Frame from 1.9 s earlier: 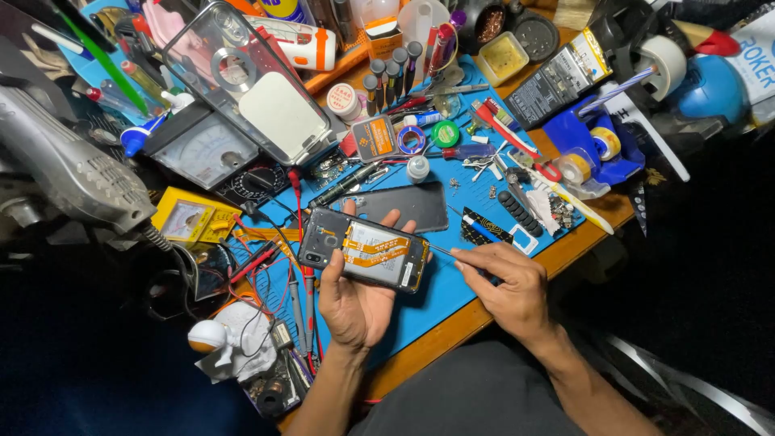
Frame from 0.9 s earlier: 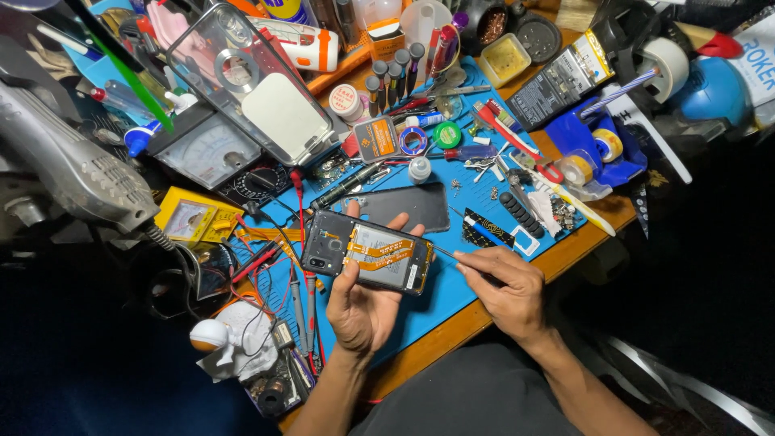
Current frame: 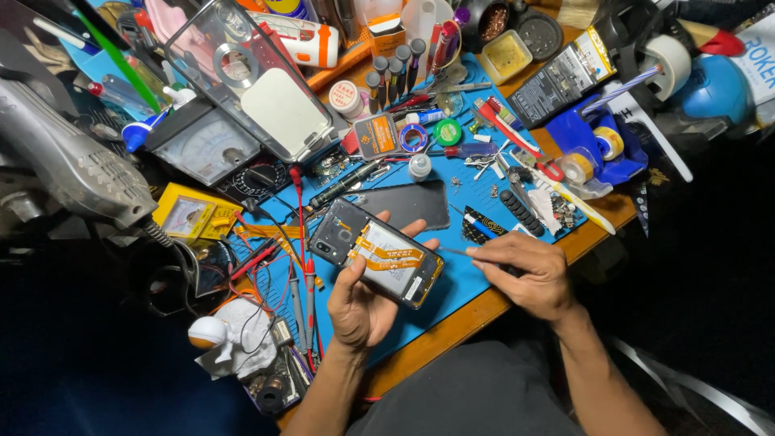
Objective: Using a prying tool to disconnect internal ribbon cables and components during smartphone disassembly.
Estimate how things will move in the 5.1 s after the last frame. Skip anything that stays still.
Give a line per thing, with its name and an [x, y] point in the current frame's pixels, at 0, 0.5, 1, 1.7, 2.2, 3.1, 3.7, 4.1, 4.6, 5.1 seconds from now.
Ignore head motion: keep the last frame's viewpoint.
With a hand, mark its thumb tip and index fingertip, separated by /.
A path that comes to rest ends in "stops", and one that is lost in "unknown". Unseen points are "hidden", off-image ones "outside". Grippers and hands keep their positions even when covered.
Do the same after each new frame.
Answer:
metal tweezers with red grip: [478, 258] [454, 228] [466, 267] [457, 272] [456, 268] [460, 272] stops
left hand: [361, 264]/[386, 216] [355, 253]/[381, 213] [362, 255]/[383, 211] [363, 259]/[380, 211] [407, 276]/[375, 207] [419, 279]/[385, 207] [422, 281]/[382, 209] [417, 276]/[383, 209] stops
right hand: [477, 259]/[470, 257] [454, 226]/[445, 219] [468, 270]/[455, 266] [459, 273]/[444, 270] [460, 271]/[445, 268] [462, 273]/[450, 270] [461, 274]/[448, 270] [460, 274]/[446, 269] [460, 273]/[449, 269] [454, 276]/[441, 272]

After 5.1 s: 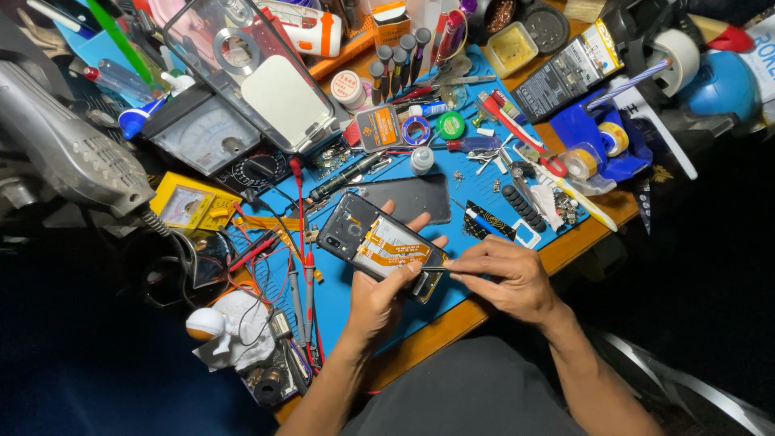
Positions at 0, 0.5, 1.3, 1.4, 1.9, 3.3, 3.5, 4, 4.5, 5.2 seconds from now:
opened black smartphone with orange ribbon cables: [381, 247] [365, 241] [367, 241] [367, 241] [371, 241] [370, 243] [370, 243] [372, 241] [376, 243] [383, 242]
metal tweezers with red grip: [460, 271] [459, 224] [451, 266] stops
left hand: [420, 268]/[390, 205] [393, 258]/[371, 205] [389, 272]/[372, 204] [389, 272]/[372, 204] [397, 276]/[374, 205] [416, 275]/[367, 202] [415, 275]/[368, 203] [420, 277]/[374, 201] [420, 280]/[387, 204] [425, 286]/[396, 202]
right hand: [456, 271]/[444, 268] [461, 223]/[454, 215] [451, 269]/[435, 262] [450, 269]/[435, 263] [450, 271]/[435, 265] [454, 269]/[438, 265] [451, 269]/[437, 263] [453, 266]/[439, 264] [455, 270]/[441, 267] [459, 269]/[447, 269]

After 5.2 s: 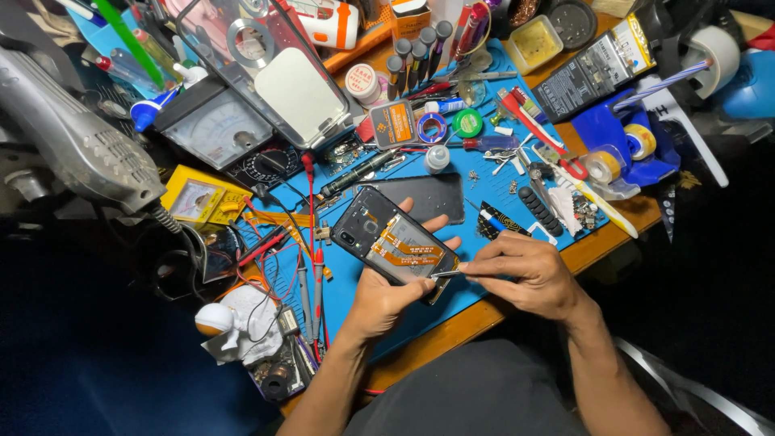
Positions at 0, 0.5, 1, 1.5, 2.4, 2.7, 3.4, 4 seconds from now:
opened black smartphone with orange ribbon cables: [395, 243] [408, 250] [408, 251] [410, 252] [406, 248] [386, 241] [378, 239] [373, 239]
metal tweezers with red grip: [470, 272] [473, 279] [472, 279] [474, 280] [474, 275] [484, 222] [475, 218] [476, 214]
left hand: [437, 289]/[410, 202] [438, 301]/[428, 213] [433, 300]/[431, 212] [429, 301]/[432, 214] [427, 294]/[425, 209] [411, 283]/[394, 204] [413, 283]/[383, 198] [411, 280]/[394, 204]
right hand: [472, 273]/[460, 273] [473, 279]/[461, 279] [479, 276]/[464, 281] [478, 281]/[463, 284] [476, 275]/[464, 275] [486, 221]/[476, 214] [479, 219]/[465, 206] [482, 228]/[453, 204]

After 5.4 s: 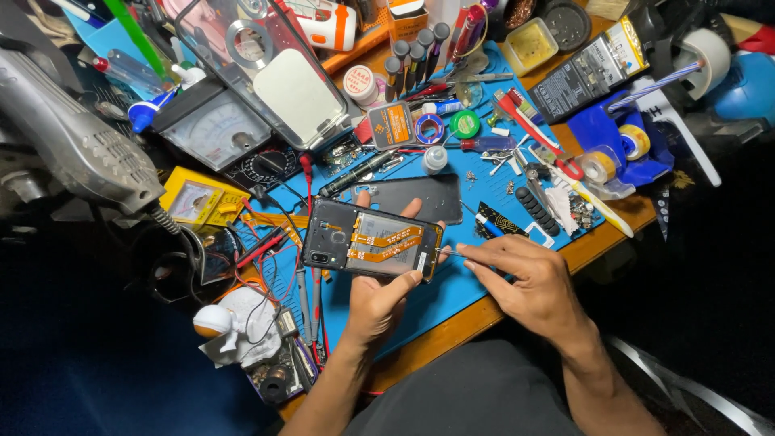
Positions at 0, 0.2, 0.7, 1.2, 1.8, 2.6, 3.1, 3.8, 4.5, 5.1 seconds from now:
metal tweezers with red grip: [475, 259] [475, 259] [473, 232] [468, 229] [466, 261] [467, 266] stops
left hand: [427, 278]/[362, 195] [426, 277]/[362, 196] [416, 269]/[363, 196] [410, 271]/[361, 196] [414, 275]/[358, 197] [418, 278]/[365, 196] [431, 280]/[373, 196] [419, 278]/[371, 196] [424, 280]/[390, 200] [429, 281]/[367, 197]
right hand: [471, 259]/[453, 249] [468, 258]/[451, 249] [467, 235]/[457, 226] [466, 235]/[451, 217] [462, 262]/[445, 255] [467, 267]/[448, 260] [468, 272]/[449, 264] [460, 272]/[442, 265] stops

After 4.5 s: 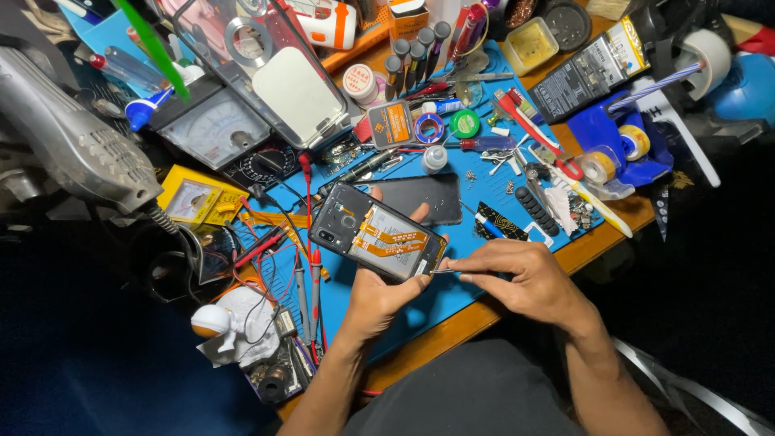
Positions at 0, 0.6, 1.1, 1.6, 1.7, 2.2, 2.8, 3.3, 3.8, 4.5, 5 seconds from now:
opened black smartphone with orange ribbon cables: [378, 235] [373, 236] [361, 235] [355, 237] [353, 240] [363, 258] [436, 299] [422, 301] [411, 293] stops
metal tweezers with red grip: [467, 271] [467, 272] [466, 226] [471, 269] [464, 275] [469, 244] [526, 228] [481, 247] [474, 256] stops
left hand: [424, 281]/[390, 200] [429, 282]/[367, 197] [408, 275]/[364, 197] [408, 284]/[356, 194] [410, 283]/[355, 194] [414, 293]/[441, 273] [399, 294]/[431, 234] [441, 255]/[426, 250] [430, 252]/[416, 246] [432, 252]/[418, 250] [433, 252]/[420, 255]
right hand: [462, 276]/[444, 269] [460, 274]/[442, 267] [472, 225]/[459, 215] [465, 272]/[449, 257] [461, 278]/[444, 263] [452, 259]/[435, 245] [491, 252]/[481, 228] [462, 261]/[457, 231] [472, 260]/[455, 242] [473, 258]/[456, 243] [472, 264]/[461, 245]

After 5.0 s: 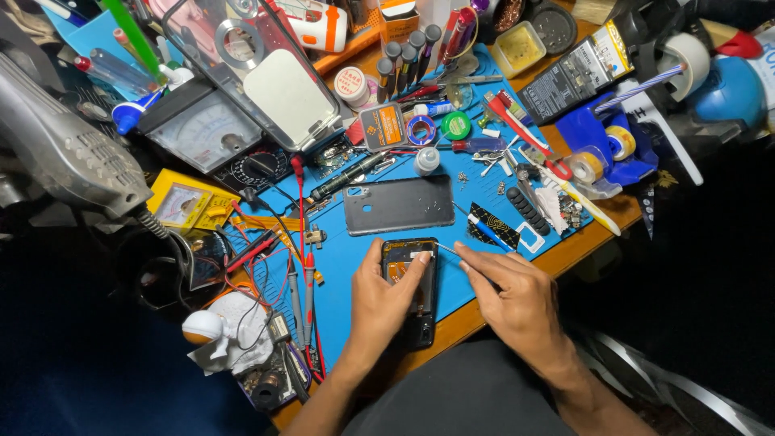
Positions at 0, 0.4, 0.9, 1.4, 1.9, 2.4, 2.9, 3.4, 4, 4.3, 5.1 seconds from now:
metal tweezers with red grip: [469, 260] [468, 262] [470, 264] [469, 264] [468, 263] [475, 261] [462, 230] [469, 219] [470, 220] [469, 253] [450, 255]
left hand: [427, 253]/[413, 256] [424, 252]/[415, 253] [428, 251]/[416, 253] [430, 255]/[407, 270] [425, 262]/[401, 267] [434, 259]/[406, 266] [410, 238]/[396, 236] [406, 244]/[395, 228] [409, 243]/[397, 228] stops
right hand: [466, 264]/[454, 246] [460, 271]/[455, 246] [461, 272]/[456, 248] [463, 273]/[456, 250] [462, 262]/[444, 249] [467, 261]/[453, 247] [459, 234]/[452, 215] [464, 236]/[447, 204] [465, 235]/[449, 204] [455, 255]/[444, 237] [448, 261]/[438, 243]

